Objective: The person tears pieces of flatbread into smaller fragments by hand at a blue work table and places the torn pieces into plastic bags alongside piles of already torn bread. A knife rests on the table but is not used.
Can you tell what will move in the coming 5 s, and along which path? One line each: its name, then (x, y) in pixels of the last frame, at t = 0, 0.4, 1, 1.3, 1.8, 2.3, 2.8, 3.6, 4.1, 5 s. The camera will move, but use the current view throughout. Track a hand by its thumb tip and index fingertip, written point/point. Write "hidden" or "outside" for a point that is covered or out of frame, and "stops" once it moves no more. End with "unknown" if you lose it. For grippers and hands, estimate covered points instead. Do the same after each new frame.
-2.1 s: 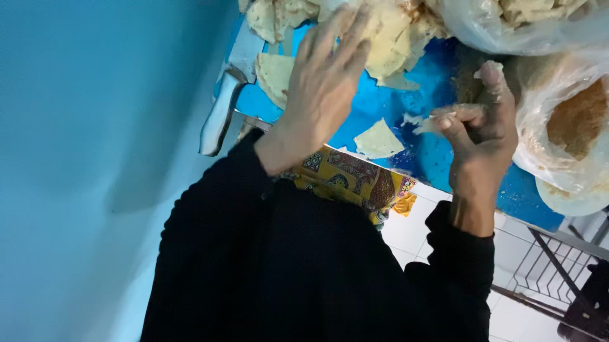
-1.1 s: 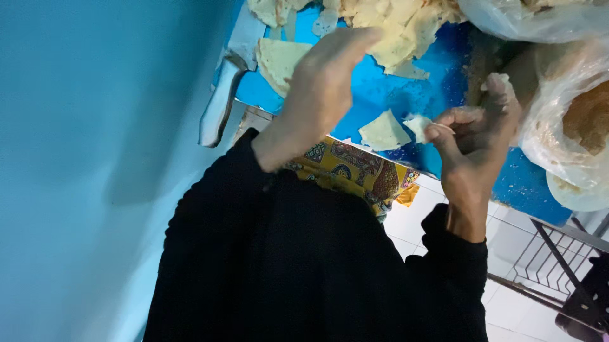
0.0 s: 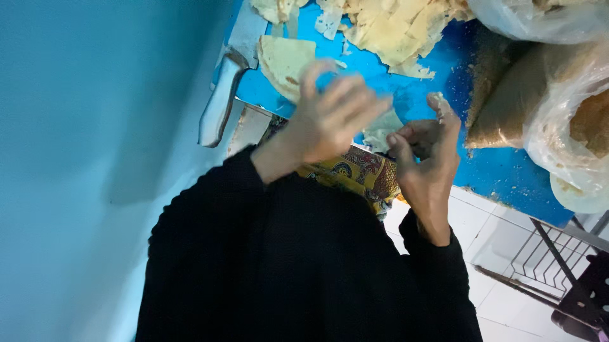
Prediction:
triangular flatbread wrapper: (383, 130) (383, 130) (385, 133) (386, 133) (393, 143) (390, 136) (384, 129) (377, 126) (375, 124) (382, 117)
left hand: (370, 107)/(388, 98) (354, 151)/(361, 148) (369, 148)/(368, 144) (366, 140)/(377, 135) (364, 155)/(361, 150) (362, 149)/(360, 139) (363, 134)/(359, 119) (364, 127)/(357, 124) (359, 138)/(369, 129) (369, 128)/(381, 117)
right hand: (395, 136)/(434, 99) (398, 138)/(439, 108) (397, 136)/(432, 102) (399, 138)/(434, 105) (521, 171)/(538, 160) (539, 104)/(569, 78) (557, 136)/(564, 127) (407, 131)/(420, 105) (407, 134)/(422, 102) (390, 132)/(400, 93)

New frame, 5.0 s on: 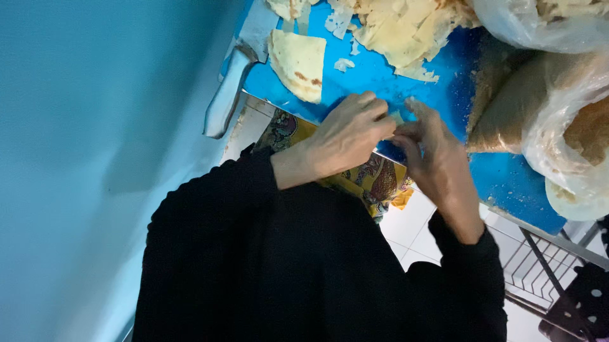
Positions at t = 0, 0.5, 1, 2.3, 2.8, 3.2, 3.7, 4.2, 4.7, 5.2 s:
triangular flatbread wrapper: (396, 123) (396, 125) (402, 124) (394, 129) (394, 130) (394, 131) (393, 132) (392, 145) (389, 148) (382, 149)
left hand: (377, 134)/(390, 124) (380, 146)/(384, 136) (386, 133)/(391, 121) (375, 150)/(377, 138) (387, 140)/(393, 104) (384, 134)/(390, 108) (379, 137)/(385, 122) (376, 144)/(384, 137) (376, 149)/(377, 145) (371, 151)/(374, 149)
right hand: (398, 139)/(411, 101) (403, 145)/(409, 123) (401, 136)/(422, 97) (402, 143)/(414, 121) (394, 145)/(409, 111) (416, 150)/(417, 110) (416, 144)/(437, 110) (409, 147)/(432, 115) (390, 158)/(424, 113) (392, 155)/(420, 110)

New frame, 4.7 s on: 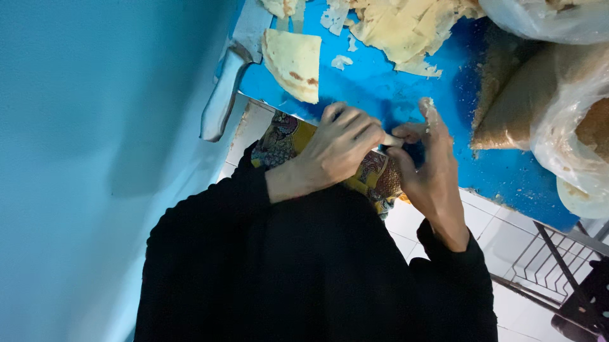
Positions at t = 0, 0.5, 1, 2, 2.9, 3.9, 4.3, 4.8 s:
triangular flatbread wrapper: (390, 140) (382, 141) (385, 137) (388, 127) (396, 121) (394, 118) (397, 122) (397, 116)
left hand: (376, 141)/(377, 137) (371, 143)/(374, 141) (376, 138)/(379, 134) (378, 130)/(382, 125) (382, 134)/(388, 127) (386, 131)/(384, 133) (383, 128)/(384, 129) (381, 133)/(387, 125)
right hand: (391, 150)/(426, 103) (393, 147)/(422, 99) (393, 148)/(420, 105) (400, 127)/(426, 91) (405, 138)/(431, 105) (402, 134)/(442, 80) (404, 134)/(457, 81) (400, 137)/(432, 100)

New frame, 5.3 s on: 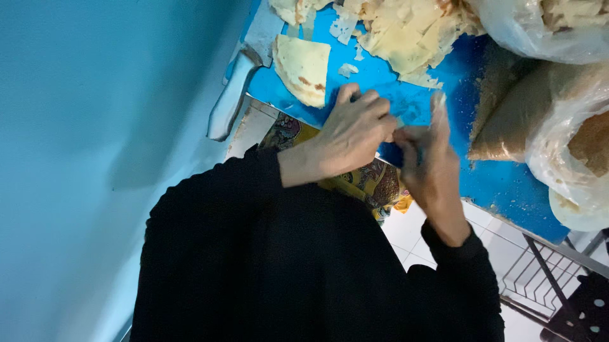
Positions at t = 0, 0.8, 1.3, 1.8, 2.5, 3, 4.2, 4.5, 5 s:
brown-spotted triangular flatbread wrapper: (304, 68) (304, 68) (304, 68) (304, 68) (304, 68) (304, 68) (410, 83) (394, 111) (400, 116)
left hand: (385, 134)/(386, 131) (384, 139)/(387, 129) (379, 138)/(386, 128) (375, 144)/(376, 128) (389, 139)/(397, 96) (278, 68)/(285, 27) (303, 54)/(302, 23) (367, 125)/(374, 109) (372, 136)/(382, 130)
right hand: (402, 138)/(438, 95) (403, 138)/(443, 109) (401, 135)/(438, 103) (406, 144)/(427, 115) (416, 133)/(427, 99) (551, 77)/(561, 49) (431, 102)/(467, 67) (410, 127)/(426, 91) (429, 128)/(402, 100)

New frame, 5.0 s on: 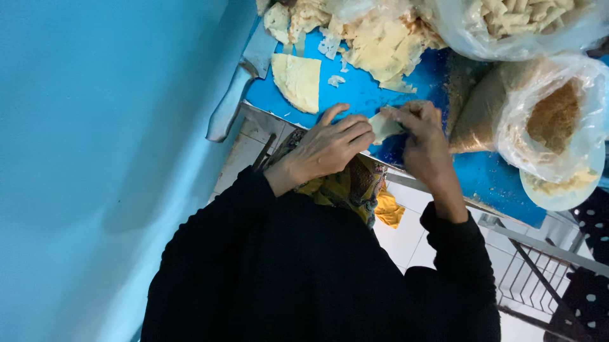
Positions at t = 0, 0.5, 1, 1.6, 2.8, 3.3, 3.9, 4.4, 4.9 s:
brown-spotted triangular flatbread wrapper: (384, 126) (385, 122) (385, 121) (379, 136) (379, 137) (382, 132) (375, 139) (381, 136) (379, 129)
left hand: (363, 145)/(371, 139) (370, 155)/(384, 136) (369, 146)/(378, 130) (368, 147)/(372, 144) (363, 162)/(373, 149) (363, 157)/(372, 143) (361, 163)/(369, 153) (353, 145)/(363, 137) (364, 141)/(355, 135)
right hand: (411, 135)/(385, 112) (415, 132)/(396, 111) (397, 136)/(407, 98) (487, 186)/(491, 163) (425, 168)/(416, 148) (408, 135)/(396, 113) (530, 135)/(537, 116) (527, 128)/(549, 106) (380, 145)/(377, 134)

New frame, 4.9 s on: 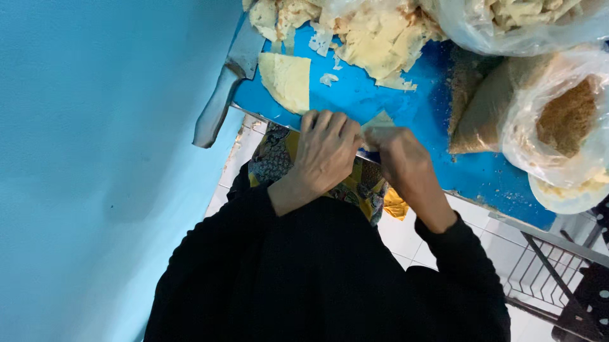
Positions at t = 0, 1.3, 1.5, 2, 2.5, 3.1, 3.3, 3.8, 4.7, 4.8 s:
brown-spotted triangular flatbread wrapper: (378, 128) (382, 127) (380, 126) (382, 122) (382, 119) (385, 117) (381, 123) (386, 113) hidden hidden
left hand: (361, 141)/(351, 135) (361, 156)/(373, 141) (359, 152)/(371, 140) (364, 136)/(371, 132) (369, 132)/(375, 124) (367, 134)/(370, 123) (366, 139)/(372, 125) (383, 131)/(384, 83) (266, 80)/(273, 51) (263, 77)/(268, 48)
right hand: (378, 146)/(373, 135) (394, 146)/(403, 115) (390, 142)/(399, 112) (388, 138)/(394, 103) (386, 133)/(399, 102) (394, 132)/(398, 99) (391, 137)/(402, 102) (393, 146)/(402, 96) (296, 75)/(304, 26) (297, 80)/(305, 33)

